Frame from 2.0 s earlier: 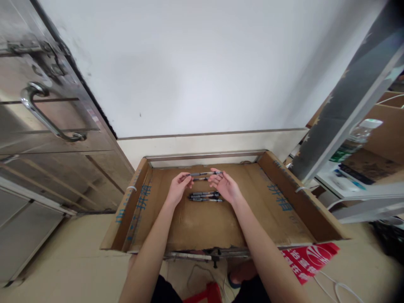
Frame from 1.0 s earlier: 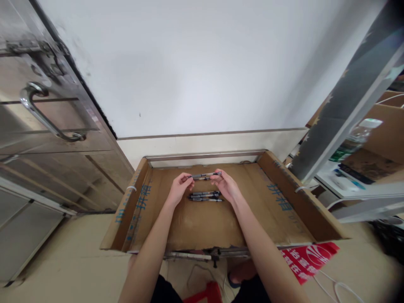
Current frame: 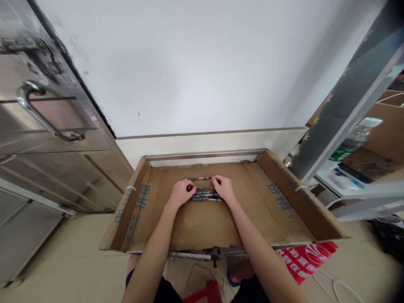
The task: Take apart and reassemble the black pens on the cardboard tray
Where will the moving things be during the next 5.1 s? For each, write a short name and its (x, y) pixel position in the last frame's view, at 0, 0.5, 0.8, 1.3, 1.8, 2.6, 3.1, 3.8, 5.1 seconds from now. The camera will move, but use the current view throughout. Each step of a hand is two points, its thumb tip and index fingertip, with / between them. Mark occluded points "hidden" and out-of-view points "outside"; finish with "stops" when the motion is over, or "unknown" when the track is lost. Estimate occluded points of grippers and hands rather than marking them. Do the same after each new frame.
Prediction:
black gel pen with clear barrel: (201, 178) (201, 178) (201, 179) (202, 177) (202, 176) (202, 176) (203, 176) (203, 176) (221, 175)
left hand: (196, 187)/(194, 190) (193, 183)/(192, 187) (186, 180)/(187, 177) (188, 180)/(190, 179) (190, 177)/(190, 174) (190, 175)/(190, 176) (193, 178)/(192, 176) (193, 177)/(193, 185) (195, 182)/(194, 181)
right hand: (213, 177)/(211, 183) (214, 177)/(211, 182) (216, 177)/(212, 177) (214, 177)/(212, 175) (213, 174)/(210, 175) (213, 175)/(210, 174) (213, 175)/(210, 174) (212, 175)/(210, 175) (225, 173)/(222, 172)

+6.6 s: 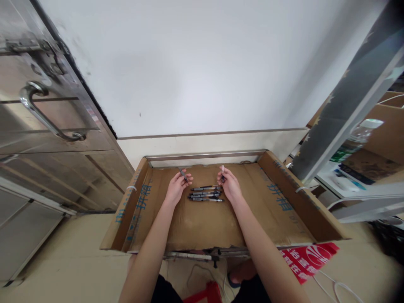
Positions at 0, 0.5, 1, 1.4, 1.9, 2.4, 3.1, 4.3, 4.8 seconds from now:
left hand: (185, 175)/(186, 171) (186, 174)/(185, 173) (183, 174)/(186, 171) (185, 175)/(186, 173) (190, 177)/(187, 181) (190, 177)/(189, 173) (191, 179)/(191, 178) (191, 178)/(190, 175) (189, 177)/(188, 174)

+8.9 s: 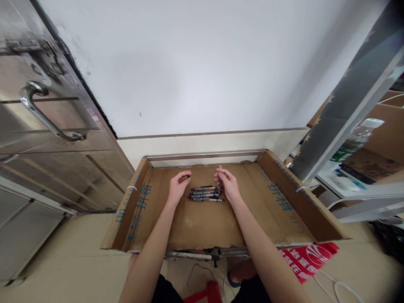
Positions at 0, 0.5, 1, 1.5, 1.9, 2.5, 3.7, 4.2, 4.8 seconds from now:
black gel pen with clear barrel: (221, 173) (222, 173) (222, 173) (219, 176) (217, 179) (216, 180) stops
dark pen grip section: (185, 178) (187, 174) (186, 174) (188, 180) (189, 181) (192, 183) stops
thin black ink refill: (205, 186) (205, 186) (205, 186) (205, 186) (205, 186) (205, 186) (205, 185) (205, 183) (207, 177)
left hand: (190, 178)/(191, 174) (191, 176)/(190, 171) (190, 176)/(189, 171) (188, 183)/(190, 181) (189, 183)/(190, 180) (194, 185)/(194, 185) (193, 186)/(196, 183) (192, 185)/(195, 183) (192, 182)/(193, 179)
right hand: (219, 173)/(217, 170) (221, 172)/(218, 169) (221, 172)/(218, 169) (219, 177)/(219, 178) (217, 178)/(217, 178) (214, 177)/(214, 185) (212, 183)/(211, 183) (213, 183)/(212, 183) (214, 178)/(213, 180)

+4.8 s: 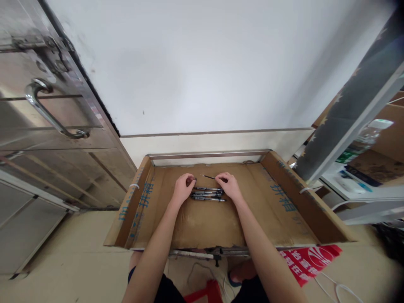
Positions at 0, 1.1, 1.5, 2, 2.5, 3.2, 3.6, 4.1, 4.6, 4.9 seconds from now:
thin black ink refill: (210, 177) (209, 173) (216, 169) (216, 168) (210, 168) (207, 173) (206, 174) (204, 176) (209, 171) (209, 171)
left hand: (194, 181)/(195, 179) (188, 173)/(189, 181) (191, 175)/(191, 177) (191, 173)/(191, 181) (192, 174)/(192, 176) (194, 176)/(192, 175) (194, 176)/(194, 175) (196, 176)/(197, 177) (195, 180)/(193, 180) (194, 183)/(193, 184)
right hand: (217, 178)/(215, 179) (217, 175)/(216, 176) (223, 171)/(221, 171) (225, 171)/(222, 172) (225, 171)/(220, 168) (223, 173)/(217, 171) (221, 174)/(215, 172) (219, 175)/(212, 174) (223, 172)/(218, 170) (223, 172)/(218, 170)

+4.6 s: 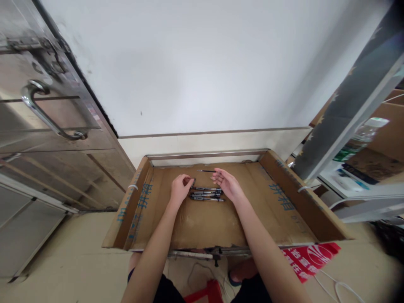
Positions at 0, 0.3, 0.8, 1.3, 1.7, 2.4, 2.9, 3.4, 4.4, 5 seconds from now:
dark pen grip section: (193, 183) (193, 182) (188, 176) (188, 174) (187, 173) (186, 176) (188, 170) (188, 171) (189, 172) (191, 174)
left hand: (194, 180)/(192, 180) (193, 183)/(192, 184) (189, 176)/(189, 175) (191, 176)/(189, 171) (191, 176)/(189, 171) (192, 178)/(191, 174) (188, 173)/(189, 170) (186, 172)/(187, 171) (186, 172)/(187, 172) (188, 173)/(189, 173)

